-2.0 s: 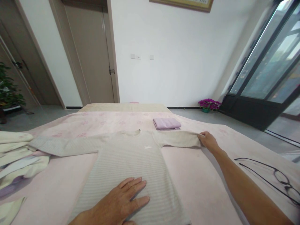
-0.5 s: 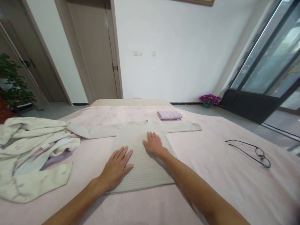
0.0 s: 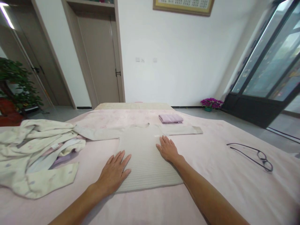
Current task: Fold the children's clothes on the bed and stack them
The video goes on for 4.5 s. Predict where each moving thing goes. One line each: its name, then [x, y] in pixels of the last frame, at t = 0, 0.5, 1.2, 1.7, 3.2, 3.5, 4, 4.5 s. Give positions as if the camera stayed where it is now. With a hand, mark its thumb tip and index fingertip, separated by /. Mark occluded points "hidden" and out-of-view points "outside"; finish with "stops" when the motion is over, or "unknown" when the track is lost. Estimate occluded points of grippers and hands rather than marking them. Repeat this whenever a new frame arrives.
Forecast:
left hand: [129, 170]/[130, 157] [140, 140]/[139, 133] [139, 129]/[136, 125] [138, 129]/[136, 125] [134, 130]/[133, 125] stops
right hand: [157, 145]/[161, 138] [147, 132]/[149, 127] [148, 126]/[150, 125] [143, 130]/[143, 126] [146, 127]/[149, 123] [147, 127]/[150, 123] unknown

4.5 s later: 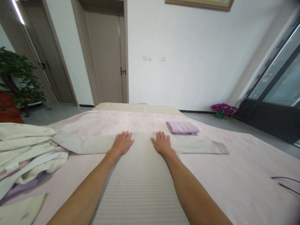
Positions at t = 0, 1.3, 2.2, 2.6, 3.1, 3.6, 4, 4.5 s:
left hand: [133, 140]/[131, 134] [123, 141]/[121, 135] [64, 135]/[61, 134] [112, 145]/[111, 136] [123, 157]/[125, 156] [121, 153]/[122, 153] [127, 160]/[131, 157] [102, 199]/[105, 178]
right hand: [152, 138]/[158, 132] [156, 137]/[156, 135] [156, 137]/[157, 136] [157, 137]/[157, 136] [155, 137]/[154, 136] [133, 145]/[129, 153] [128, 150]/[129, 150] [152, 136]/[152, 133]

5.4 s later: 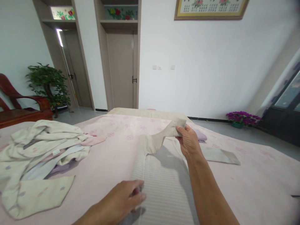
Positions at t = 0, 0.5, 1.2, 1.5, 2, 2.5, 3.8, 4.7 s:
left hand: [143, 193]/[145, 190] [140, 141]/[144, 144] [142, 139]/[142, 142] [142, 139]/[141, 139] [142, 138]/[139, 138] stops
right hand: [176, 126]/[176, 124] [156, 151]/[153, 152] [145, 208]/[139, 204] [133, 208]/[140, 206] [133, 219]/[142, 213] [134, 219]/[143, 215] [135, 212]/[132, 183] [140, 190]/[139, 185]

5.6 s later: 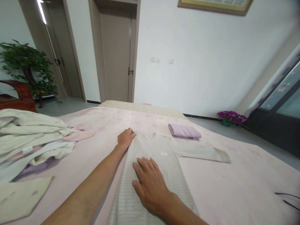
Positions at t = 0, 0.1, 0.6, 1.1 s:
left hand: [135, 133]/[133, 133] [132, 132]/[131, 133] [136, 159]/[135, 148] [133, 185]/[132, 165]
right hand: [134, 183]/[132, 165] [135, 181]/[133, 164] [139, 173]/[141, 159] [144, 168]/[145, 158]

